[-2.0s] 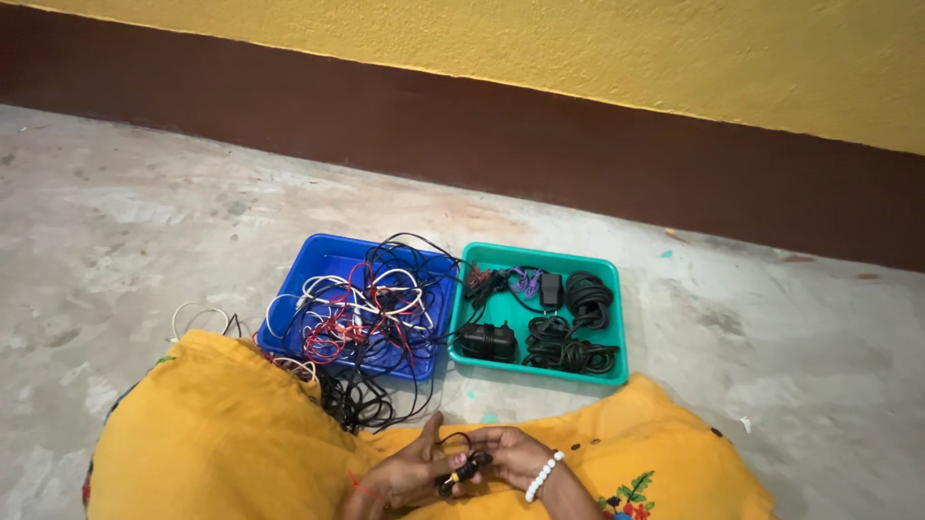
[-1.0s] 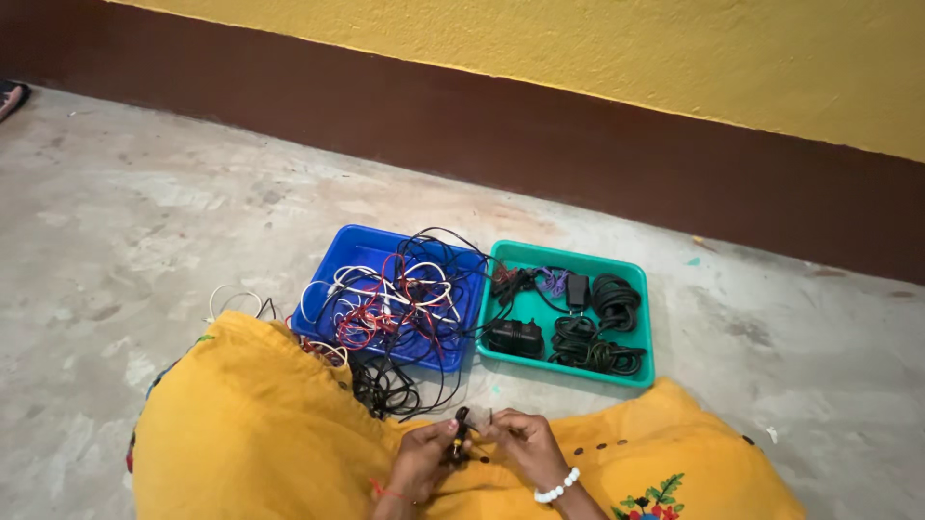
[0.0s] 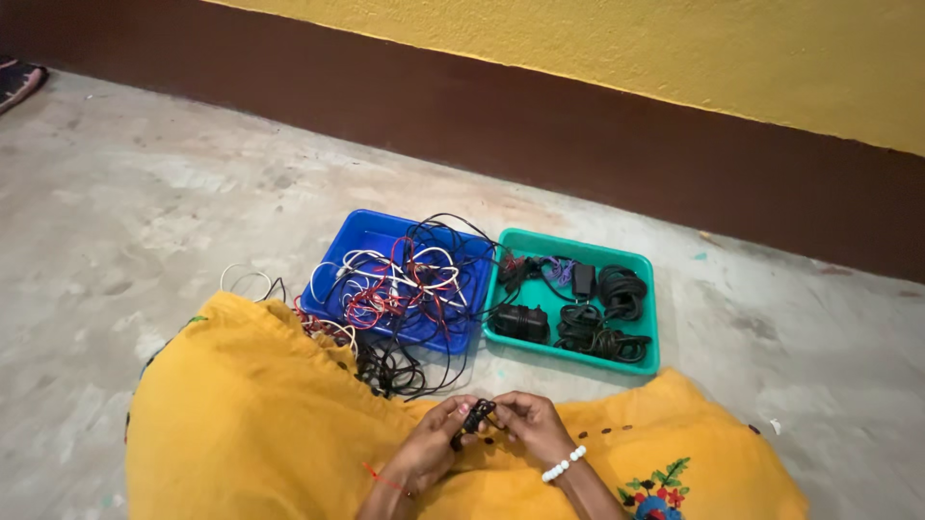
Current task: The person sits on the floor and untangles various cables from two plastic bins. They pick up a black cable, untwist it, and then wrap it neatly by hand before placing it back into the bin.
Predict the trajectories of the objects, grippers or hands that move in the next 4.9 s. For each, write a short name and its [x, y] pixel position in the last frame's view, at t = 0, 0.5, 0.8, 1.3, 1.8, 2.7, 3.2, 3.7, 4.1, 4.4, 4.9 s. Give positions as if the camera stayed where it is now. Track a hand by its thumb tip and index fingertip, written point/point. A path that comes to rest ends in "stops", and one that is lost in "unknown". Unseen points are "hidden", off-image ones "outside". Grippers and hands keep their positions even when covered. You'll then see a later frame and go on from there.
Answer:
small coiled black cable: [474, 417] [479, 435] [481, 444] [482, 448] [499, 441] [506, 452] [492, 426] [478, 414] stops
left hand: [466, 407]/[480, 406] [469, 423]/[481, 426] [474, 428]/[482, 434] [477, 426]/[483, 431] [489, 432]/[496, 439] [504, 451]/[505, 450] [494, 429]/[494, 425] [472, 419]/[479, 411] stops
right hand: [497, 410]/[491, 409] [506, 436]/[492, 428] [504, 442]/[498, 425] [497, 450]/[490, 441] [525, 394]/[521, 392] [529, 388]/[524, 389] [506, 398]/[515, 385] [504, 410]/[501, 409] [507, 412]/[500, 412] [508, 411]/[501, 409] [500, 412]/[495, 411]

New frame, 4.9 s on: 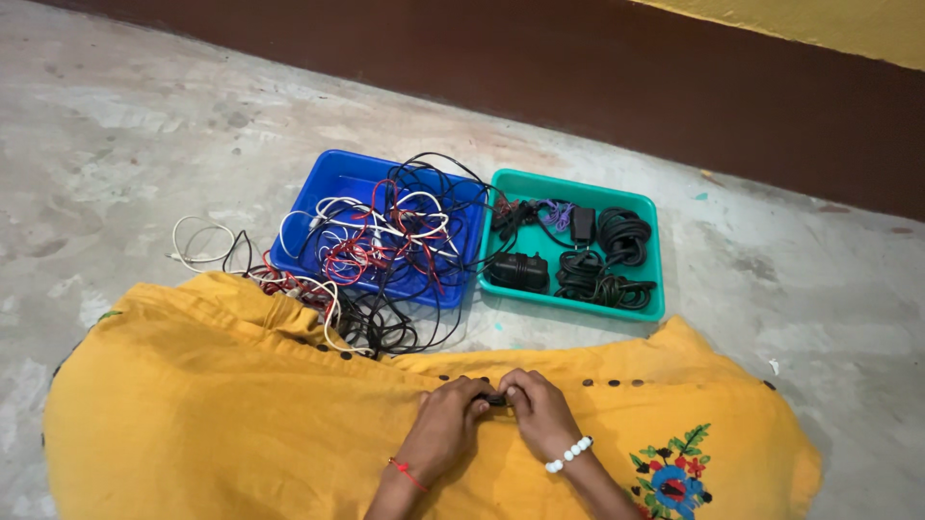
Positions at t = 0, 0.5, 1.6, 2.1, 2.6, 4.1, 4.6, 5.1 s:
small coiled black cable: [493, 399] [492, 404] [473, 379] [482, 377] [468, 375] [496, 407] [495, 408] [488, 406]
left hand: [483, 403]/[493, 397] [486, 405]/[491, 400] [480, 381]/[480, 375] [479, 378]/[479, 366] [482, 375]/[475, 361] [510, 405]/[491, 368] [513, 409]/[497, 376] [505, 416]/[492, 383]
right hand: [511, 390]/[505, 389] [505, 392]/[506, 387] [488, 388]/[492, 396] [489, 395]/[488, 404] [505, 379]/[506, 383] [509, 386]/[509, 383] [507, 389]/[504, 386] [501, 392]/[498, 386]

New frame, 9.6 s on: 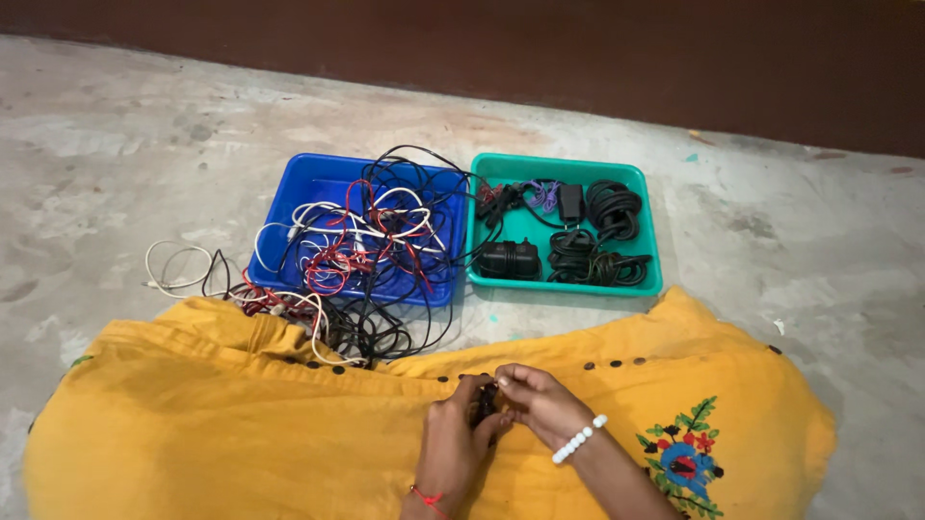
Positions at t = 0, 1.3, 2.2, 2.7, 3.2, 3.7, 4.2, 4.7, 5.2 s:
small coiled black cable: [483, 404] [474, 387] [468, 389] [461, 404] [466, 410] [470, 408] [473, 409] [487, 397] [498, 353]
left hand: [505, 413]/[489, 386] [484, 384]/[480, 372] [483, 385]/[470, 373] [480, 406]/[460, 397] [479, 416]/[466, 403] [481, 413]/[470, 411] [489, 408]/[475, 402] [477, 382]/[477, 381] [475, 352]/[478, 340]
right hand: [503, 380]/[495, 379] [503, 369]/[499, 370] [495, 382]/[486, 369] [489, 408]/[481, 403] [485, 411]/[485, 404] [485, 410]/[494, 401] [485, 392]/[492, 383] [496, 362]/[483, 367] [486, 370]/[485, 332]

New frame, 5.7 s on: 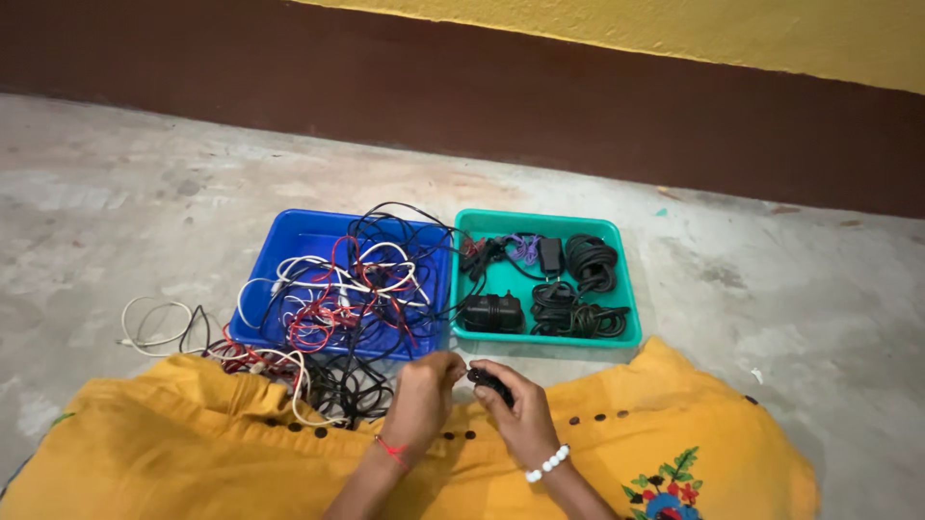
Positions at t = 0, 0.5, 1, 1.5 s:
left hand: [458, 370]/[461, 369] [458, 362]/[460, 360] [465, 368]/[464, 349] [473, 378]/[468, 363]
right hand: [478, 392]/[474, 368] [482, 390]/[487, 358] [497, 382]/[492, 362] [493, 384]/[487, 370]

